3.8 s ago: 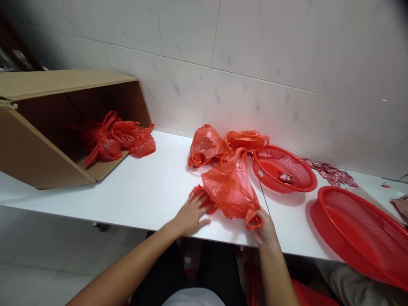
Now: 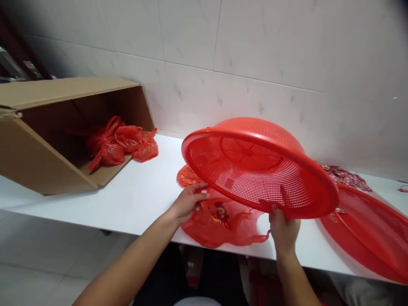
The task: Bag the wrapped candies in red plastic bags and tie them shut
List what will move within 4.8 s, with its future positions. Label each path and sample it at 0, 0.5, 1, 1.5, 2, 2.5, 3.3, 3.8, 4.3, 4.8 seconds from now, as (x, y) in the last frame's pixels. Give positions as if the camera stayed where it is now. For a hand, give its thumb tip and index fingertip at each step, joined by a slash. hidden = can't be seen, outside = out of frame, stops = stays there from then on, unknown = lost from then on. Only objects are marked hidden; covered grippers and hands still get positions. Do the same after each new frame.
red plastic bag: (220, 223) (222, 219) (223, 221) (223, 219) (235, 259) (213, 279) (222, 265) (214, 262) (212, 264) (221, 232)
small red colander: hidden (293, 162) (295, 173) stops
left hand: (211, 196)/(210, 185) (205, 199)/(203, 185) (199, 200)/(198, 184) (207, 192)/(206, 185) (244, 235)/(245, 232) (217, 250)/(227, 236) (217, 268)/(229, 232) (214, 233)/(225, 232) (220, 252)/(222, 242) (208, 211)/(208, 214)

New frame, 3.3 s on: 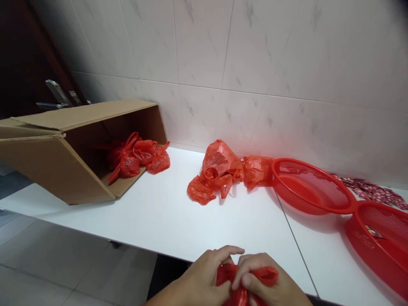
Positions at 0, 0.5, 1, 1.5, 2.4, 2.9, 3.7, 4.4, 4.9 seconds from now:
red plastic bag: (239, 287) (229, 285) (227, 289) (236, 250) (219, 271) (216, 263) (141, 159) stops
red plastic bag: (201, 190) (201, 190) (201, 190) (201, 190) (201, 190) (201, 190) (209, 188) (268, 241) (256, 227)
left hand: (234, 290)/(245, 250) (230, 249)/(241, 249) (237, 272)/(238, 261) (224, 225)/(224, 228) (224, 248)/(228, 248) (217, 255)/(222, 245) (214, 206)/(210, 201) (233, 237)/(237, 233) (234, 222)/(233, 220)
right hand: (242, 275)/(236, 290) (239, 272)/(225, 261) (231, 278)/(228, 249) (257, 231)/(247, 209) (233, 247)/(233, 269) (247, 239)/(229, 240) (281, 247)/(275, 250) (277, 257)/(287, 226) (272, 226)/(278, 209)

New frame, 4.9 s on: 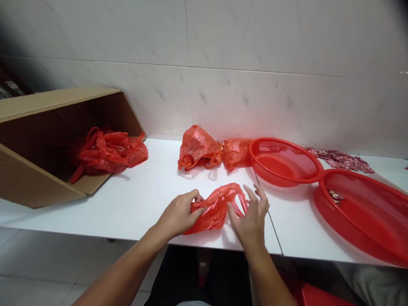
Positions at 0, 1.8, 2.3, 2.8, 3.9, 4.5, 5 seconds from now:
red plastic bag: (215, 210) (218, 220) (223, 215) (218, 216) (206, 220) (209, 203) (211, 199)
large red colander: (365, 212) (365, 212) (378, 214) hidden (244, 147) (243, 153) (302, 119)
left hand: (201, 207)/(200, 206) (201, 227)/(217, 207) (209, 221)/(218, 222) (199, 199)/(201, 190) (195, 195)/(188, 201) (197, 190)/(203, 174) (197, 189)/(203, 176)
right hand: (236, 206)/(240, 190) (339, 231)/(344, 231) (386, 234)/(374, 231) unknown

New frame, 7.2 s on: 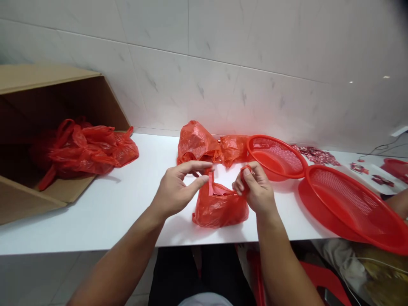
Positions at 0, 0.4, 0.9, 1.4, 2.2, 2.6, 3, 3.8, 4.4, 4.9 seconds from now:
red plastic bag: (219, 205) (209, 218) (212, 217) (212, 217) (209, 215) (206, 206) (197, 232) (80, 147) stops
red plastic bag: hidden hidden hidden hidden hidden hidden hidden hidden (196, 160) (148, 159)
bundle of red plastic bags: (198, 143) (198, 143) (198, 143) (198, 143) (198, 143) (198, 143) (198, 143) (198, 143) (196, 150) (187, 153)
left hand: (209, 178)/(210, 164) (221, 189)/(224, 189) (211, 193)/(211, 197) (217, 200)/(220, 191) (194, 187)/(192, 191) (203, 208)/(203, 204) (197, 220)/(199, 201) (206, 175)/(206, 167) (198, 165)/(193, 158) (126, 169)/(93, 176)
right hand: (244, 170)/(245, 173) (207, 208)/(204, 190) (213, 179)/(209, 198) (220, 194)/(215, 188) (237, 190)/(243, 201) (214, 205)/(215, 213) (194, 215)/(194, 217) (229, 213)/(226, 211) (219, 199)/(233, 178) (204, 155)/(208, 155)

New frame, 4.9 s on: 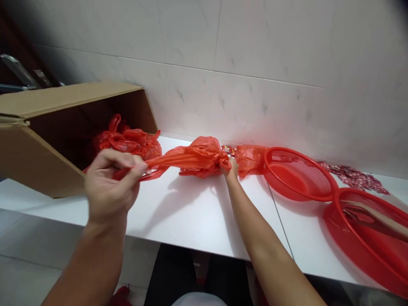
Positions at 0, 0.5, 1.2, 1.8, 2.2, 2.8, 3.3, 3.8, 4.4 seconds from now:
red plastic bag: (171, 160) (202, 186) (234, 201) (249, 212) (242, 213) (246, 221) (244, 222) (245, 219) (250, 234)
bundle of red plastic bags: (204, 156) (205, 142) stops
left hand: (154, 167)/(131, 169) (190, 202)/(184, 201) (202, 185)/(207, 182) (244, 210)/(248, 214) (229, 221)/(241, 203) (234, 230)/(240, 206) (232, 236)/(240, 211) (238, 236)/(242, 215) (235, 257)/(251, 238)
right hand: (220, 160)/(223, 160) (213, 198)/(222, 171) (257, 199)/(256, 194) (268, 213)/(256, 201) (291, 220)/(286, 210) (281, 226)/(281, 218) (255, 221)/(259, 210) (271, 230)/(265, 222) (256, 245)/(262, 220)

